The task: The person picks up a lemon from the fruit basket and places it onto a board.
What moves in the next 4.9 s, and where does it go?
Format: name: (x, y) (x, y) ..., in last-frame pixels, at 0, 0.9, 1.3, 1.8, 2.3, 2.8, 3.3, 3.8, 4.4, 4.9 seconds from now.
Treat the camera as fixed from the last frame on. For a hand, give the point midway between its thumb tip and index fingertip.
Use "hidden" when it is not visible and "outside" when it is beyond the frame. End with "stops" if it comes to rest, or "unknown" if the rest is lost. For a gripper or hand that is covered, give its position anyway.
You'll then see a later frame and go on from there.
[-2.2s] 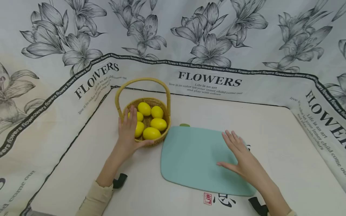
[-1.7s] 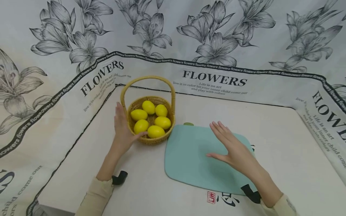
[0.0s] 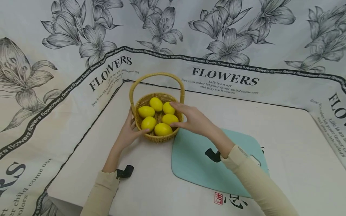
right hand: (176, 114) (167, 125) (166, 128) (165, 129) (164, 129) (163, 130) (162, 130) (163, 128) (165, 125) (168, 124)

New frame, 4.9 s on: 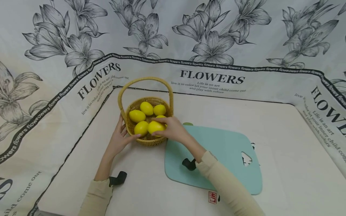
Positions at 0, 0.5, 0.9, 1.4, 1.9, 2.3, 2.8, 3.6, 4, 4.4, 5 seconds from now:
yellow lemon: (156, 128) (160, 127) (168, 127) (176, 127) (181, 128) (183, 131) (184, 134) (185, 136) stops
right hand: (158, 126) (163, 125) (169, 125) (177, 125) (183, 127) (185, 129) (186, 132) (187, 132) (187, 134) (186, 133) (186, 129)

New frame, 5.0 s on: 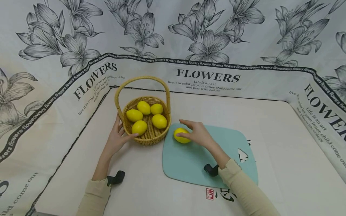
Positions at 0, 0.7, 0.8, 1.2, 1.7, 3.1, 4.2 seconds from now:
right hand: (183, 127) (180, 121) (179, 120) (174, 118) (170, 117) (158, 116) (159, 119)

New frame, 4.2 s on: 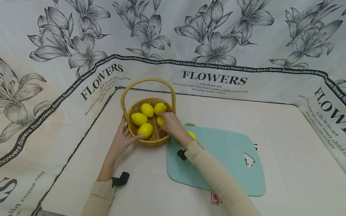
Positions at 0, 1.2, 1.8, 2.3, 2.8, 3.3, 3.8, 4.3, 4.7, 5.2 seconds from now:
yellow lemon: (163, 122) (162, 122) (162, 121) (164, 120) (165, 121) (167, 121) (172, 122) (177, 124) (180, 125) (185, 127)
right hand: (164, 121) (164, 121) (164, 120) (166, 120) (167, 119) (169, 120) (174, 120) (179, 123) unknown

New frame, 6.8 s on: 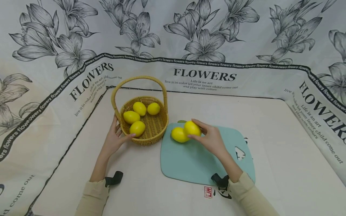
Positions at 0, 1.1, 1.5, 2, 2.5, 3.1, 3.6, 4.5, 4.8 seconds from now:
yellow lemon: (192, 130) (203, 134) (204, 134) (205, 136) (206, 137) stops
right hand: (195, 128) (205, 132) (206, 132) (208, 134) (209, 134) (208, 135) (207, 130) (192, 124) (186, 123)

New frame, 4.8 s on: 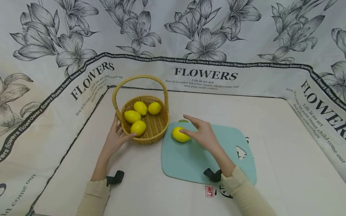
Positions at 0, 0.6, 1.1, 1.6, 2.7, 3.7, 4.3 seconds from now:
right hand: (187, 122) (176, 121) (168, 121) (160, 120) (145, 121) (143, 127) (142, 127)

